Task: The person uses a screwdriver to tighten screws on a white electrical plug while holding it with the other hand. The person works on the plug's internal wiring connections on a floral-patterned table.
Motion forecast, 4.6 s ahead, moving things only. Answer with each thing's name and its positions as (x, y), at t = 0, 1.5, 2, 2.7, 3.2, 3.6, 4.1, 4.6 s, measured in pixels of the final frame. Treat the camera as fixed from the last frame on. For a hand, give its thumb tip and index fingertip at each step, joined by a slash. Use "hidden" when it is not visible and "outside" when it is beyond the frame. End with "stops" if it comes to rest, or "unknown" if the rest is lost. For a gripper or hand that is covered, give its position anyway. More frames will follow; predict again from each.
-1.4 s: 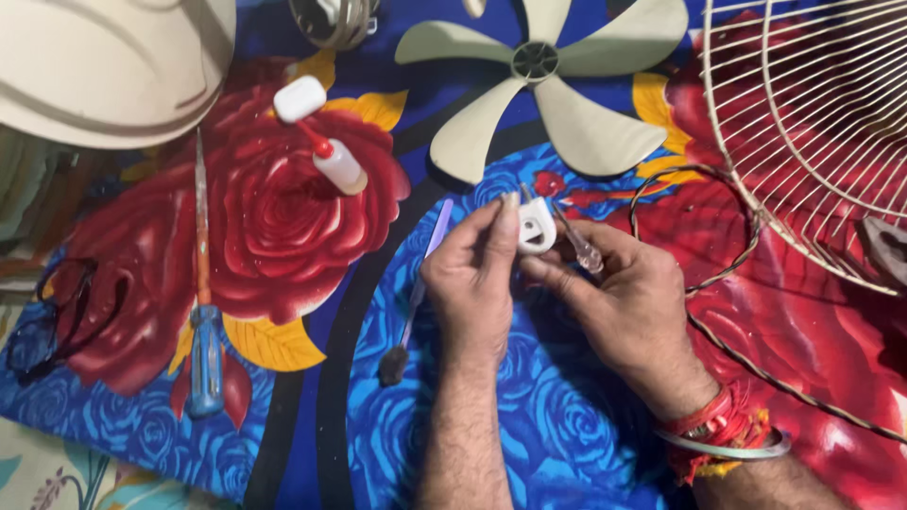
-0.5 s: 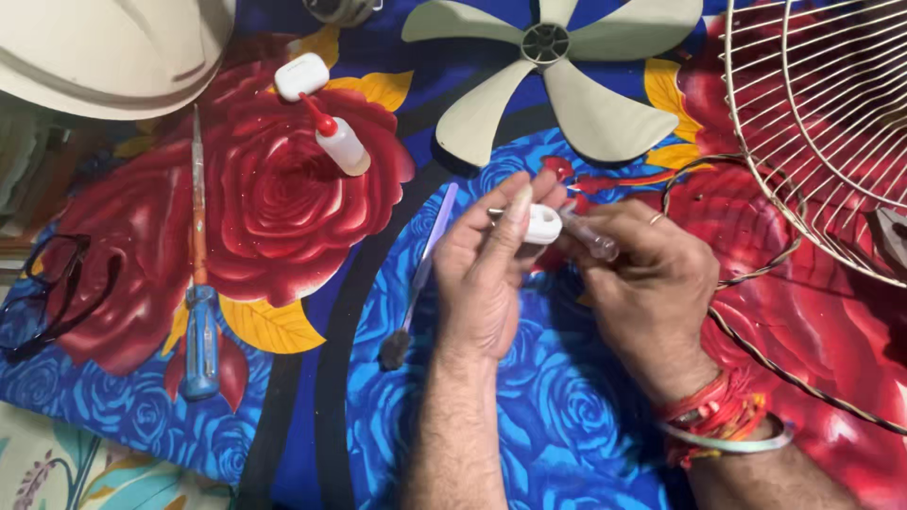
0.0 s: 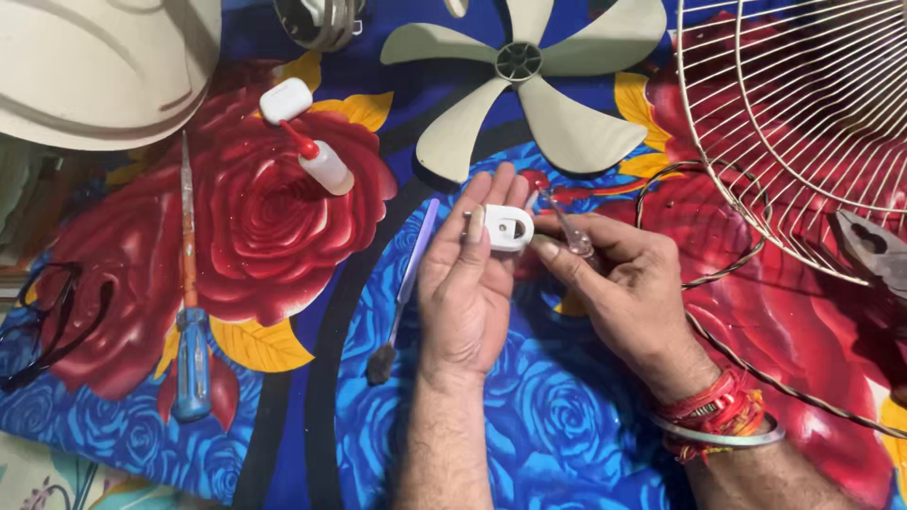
white two-pin electrical plug: (507, 228) (521, 219) (522, 215) (527, 219) (528, 221) (521, 222) (526, 226) (524, 219)
small clear-handled tester screwdriver: (571, 232) (581, 226) (593, 220) (606, 214) (597, 211) (587, 222) (569, 228) (574, 223)
left hand: (476, 220)/(486, 173) (494, 211)/(520, 217) (495, 209)/(515, 219) (507, 213)/(517, 218) (512, 216)/(508, 209) (500, 220)/(490, 210) (509, 219)/(495, 209) (496, 217)/(502, 205)
right hand: (547, 253)/(540, 225) (561, 254)/(554, 238) (561, 239)/(556, 218) (569, 234)/(566, 228) (564, 233)/(562, 225) (556, 248)/(554, 232) (549, 254)/(545, 236) (547, 240)/(550, 209)

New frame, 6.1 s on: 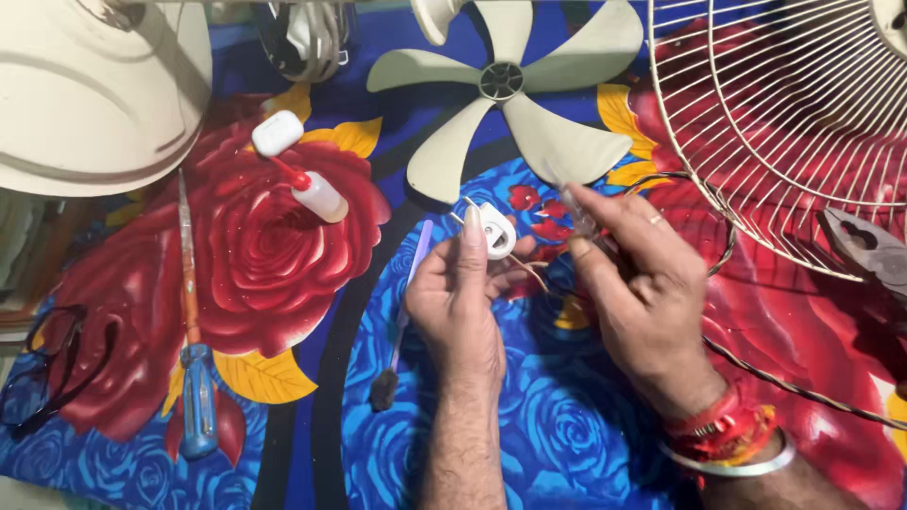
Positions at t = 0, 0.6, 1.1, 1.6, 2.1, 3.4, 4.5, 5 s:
white two-pin electrical plug: (495, 231) (474, 230) (474, 229) (480, 230) (497, 228) (506, 230) (494, 227) (496, 228)
small clear-handled tester screwdriver: (581, 217) (525, 255) (522, 260) (528, 262) (539, 267) (554, 267) stops
left hand: (473, 230)/(495, 226) (450, 230)/(468, 225) (459, 231)/(469, 225) (462, 228)/(476, 226) (487, 233)/(491, 230) (509, 237)/(504, 226) (501, 234)/(495, 224) (501, 236)/(500, 224)
right hand: (576, 240)/(572, 185) (536, 276)/(540, 251) (536, 282)/(535, 254) (531, 286)/(538, 253) (544, 286)/(553, 262) (568, 267)/(575, 289) (539, 286)/(570, 269) (547, 271)/(574, 271)

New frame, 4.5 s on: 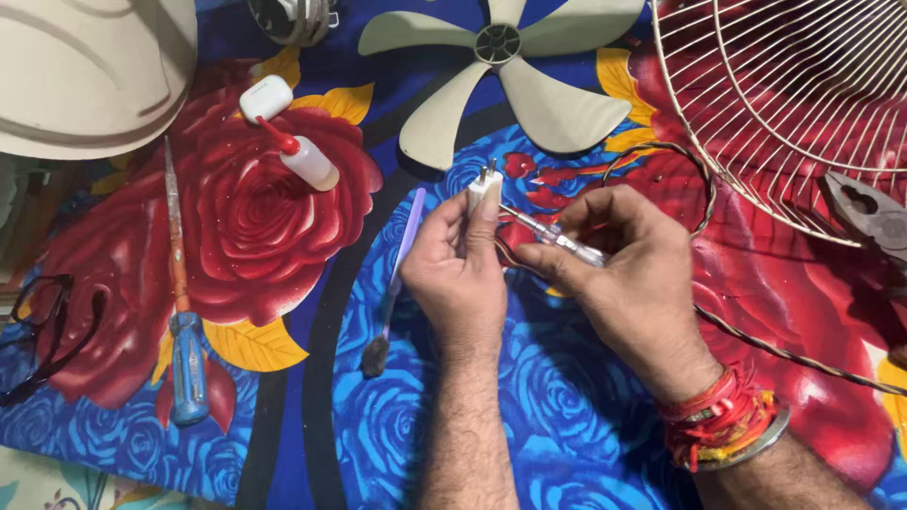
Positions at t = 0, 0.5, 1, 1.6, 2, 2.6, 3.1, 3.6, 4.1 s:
right hand: (530, 251)/(562, 233) (537, 235)/(565, 234) (537, 236)/(562, 219) (550, 223)/(558, 241) (538, 237)/(569, 229) (553, 221)/(569, 235) (540, 235)/(566, 226) (543, 240)/(569, 223) (534, 239)/(553, 230)

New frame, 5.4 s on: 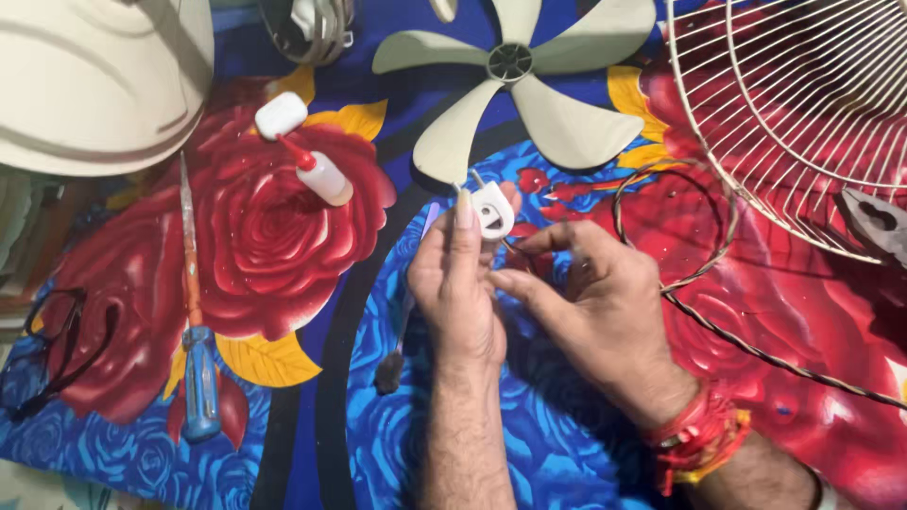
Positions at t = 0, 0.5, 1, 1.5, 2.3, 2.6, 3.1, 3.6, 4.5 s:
white two-pin electrical plug: (492, 211) (511, 218) (506, 229) (501, 242) (518, 223) (516, 236) (500, 234) (511, 219) (513, 211)
small clear-handled tester screwdriver: hidden (582, 241) (557, 251) (576, 249) (589, 242) (583, 240) (592, 246) (595, 234) (574, 248)
twisted electrical cord: (670, 288) (676, 268) (666, 272) (673, 274) (669, 281) (668, 280) (675, 272) (681, 262) (668, 268)
left hand: (464, 210)/(484, 192) (486, 218)/(500, 218) (484, 216)/(503, 204) (459, 223)/(476, 220) (483, 214)/(499, 211) (475, 219)/(489, 215) (467, 210)/(484, 205) (496, 219)/(495, 201) (509, 230)/(521, 208)
right hand: (511, 276)/(533, 251) (543, 237)/(543, 231) (531, 254)/(545, 254) (536, 250)/(541, 245) (534, 246)/(533, 211) (536, 251)/(532, 236) (530, 256)/(536, 214) (540, 241)/(537, 238) (530, 251)/(529, 251)

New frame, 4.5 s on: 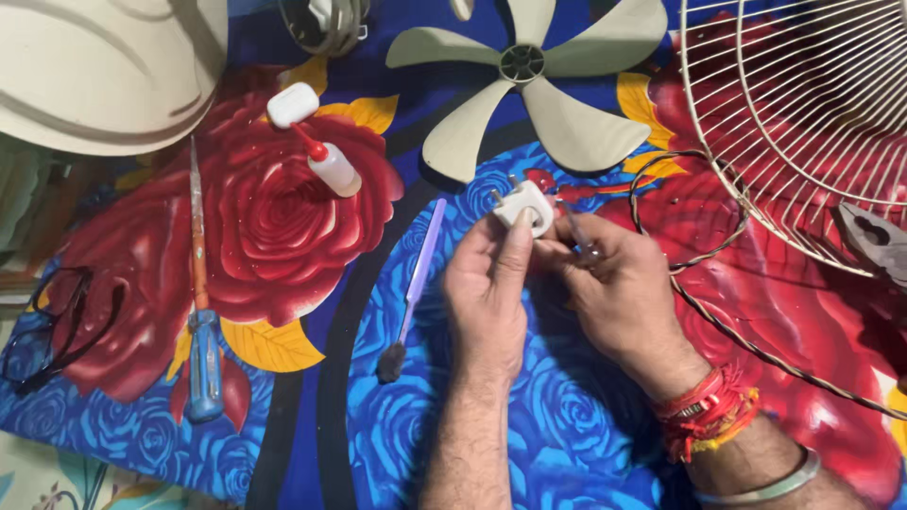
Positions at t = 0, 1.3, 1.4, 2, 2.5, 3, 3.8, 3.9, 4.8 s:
white two-pin electrical plug: (526, 208) (488, 216) (485, 217) (488, 219) (497, 221) (500, 219) (505, 216) (504, 212) (522, 228)
small clear-handled tester screwdriver: (584, 246) (538, 254) (538, 252) (535, 253) (539, 250) (544, 250) (521, 239) (513, 234) (552, 239)
twisted electrical cord: (677, 269) (683, 260) (685, 261) (690, 263) (707, 260) (704, 256) (705, 269) (704, 266) (735, 286)
left hand: (522, 227)/(533, 205) (469, 221)/(485, 215) (463, 221)/(479, 215) (467, 222)/(485, 212) (481, 222)/(494, 224) (484, 217)/(496, 222) (488, 211)/(507, 210) (485, 211)/(503, 205) (508, 226)/(523, 233)
right hand: (540, 249)/(539, 248) (544, 270)/(551, 243) (544, 272)/(553, 252) (544, 273)/(549, 253) (558, 273)/(552, 259) (560, 266)/(549, 264) (557, 279)/(525, 236) (549, 281)/(523, 239) (544, 245)/(543, 215)

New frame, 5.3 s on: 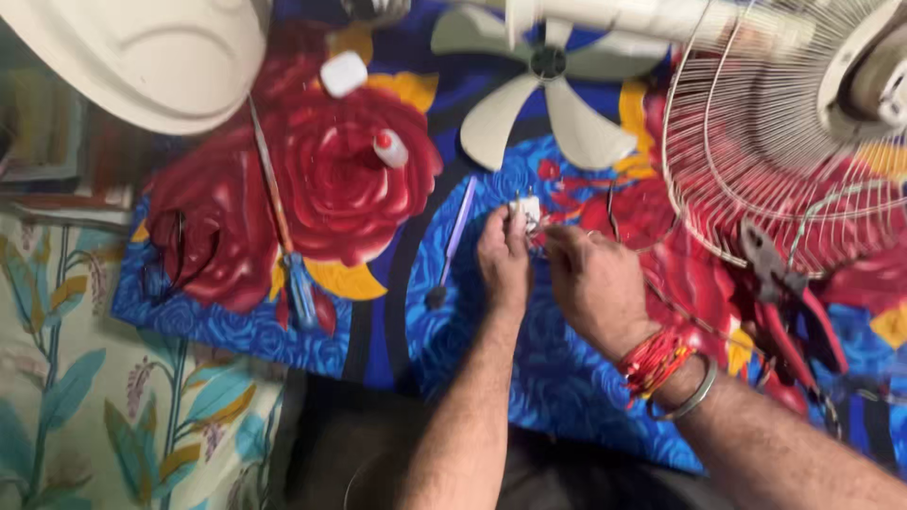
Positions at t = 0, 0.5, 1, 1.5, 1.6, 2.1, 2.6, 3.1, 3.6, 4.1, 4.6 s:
twisted electrical cord: (652, 255) (615, 255) (631, 247) (631, 244) (632, 243) (646, 231) (642, 238) (647, 229) (653, 217) (643, 235) (647, 238)
left hand: (519, 215)/(514, 210) (527, 222)/(521, 213) (532, 225)/(526, 216) (532, 219)/(530, 221) (534, 220)/(531, 223) (533, 222)/(529, 224) (534, 220)/(530, 224) (533, 219)/(529, 220) stops
right hand: (551, 250)/(550, 237) (548, 260)/(546, 237) (554, 241)/(543, 246) (550, 248)/(563, 254) (553, 252)/(558, 250) (555, 245)/(559, 246) (550, 243)/(562, 249) (554, 246)/(561, 240) (555, 232)/(566, 246) (544, 241)/(556, 244) (554, 250)/(566, 246)

